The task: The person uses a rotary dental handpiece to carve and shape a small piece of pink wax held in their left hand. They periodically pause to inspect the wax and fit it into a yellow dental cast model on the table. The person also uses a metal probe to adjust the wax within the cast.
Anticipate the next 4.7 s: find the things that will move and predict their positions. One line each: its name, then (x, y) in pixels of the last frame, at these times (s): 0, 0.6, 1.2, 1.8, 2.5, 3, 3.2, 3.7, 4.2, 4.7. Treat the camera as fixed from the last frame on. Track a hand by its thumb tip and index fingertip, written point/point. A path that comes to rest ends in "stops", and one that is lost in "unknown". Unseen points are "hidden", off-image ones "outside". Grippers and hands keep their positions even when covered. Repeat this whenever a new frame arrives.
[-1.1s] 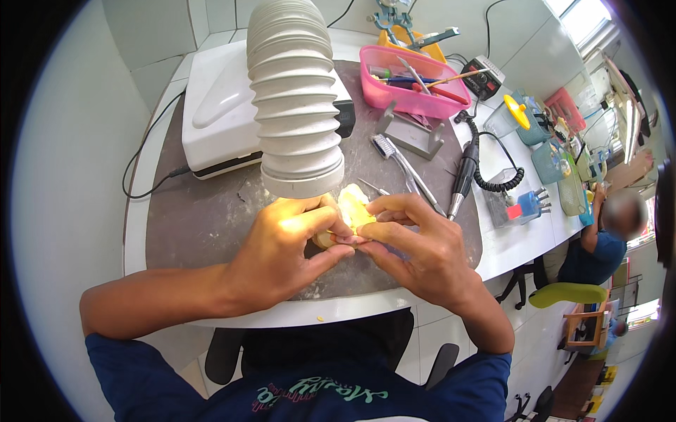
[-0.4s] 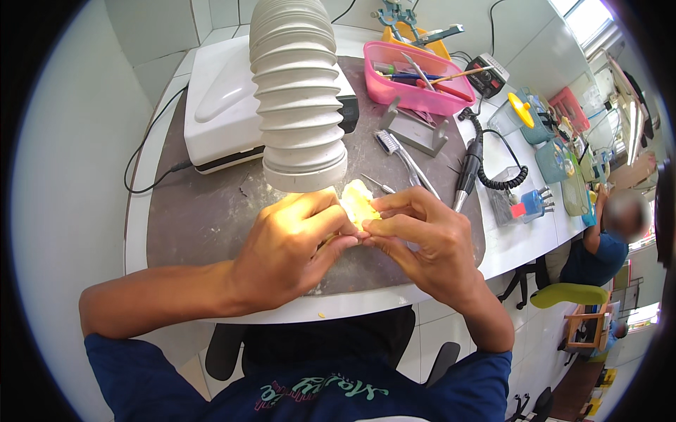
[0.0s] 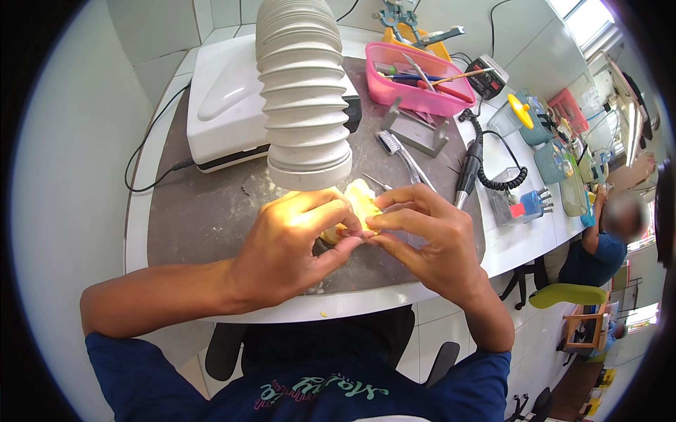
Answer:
yellow dental cast model: (357, 212) (357, 212) (357, 212) (357, 212) (357, 212) (360, 213) (382, 175) (399, 167) (359, 210) (359, 210)
small pink wax piece: (362, 234) (355, 209) (348, 186) hidden hidden hidden hidden hidden (344, 203) (347, 211)
left hand: (345, 241)/(350, 229) (351, 217)/(352, 207) (337, 185)/(342, 185) (324, 185)/(333, 186) (326, 186)/(335, 186) (318, 175)/(335, 177) (313, 165)/(332, 161) (309, 166)/(324, 150) (339, 195)/(344, 196) (342, 212)/(345, 200)
right hand: (378, 239)/(377, 222) (373, 224)/(382, 198) (361, 194)/(358, 174) (385, 205)/(381, 191) (374, 191)/(372, 183) (352, 247)/(374, 175) (369, 196)/(385, 142) (387, 186)/(395, 139) (384, 236)/(386, 218) (389, 221)/(389, 212)

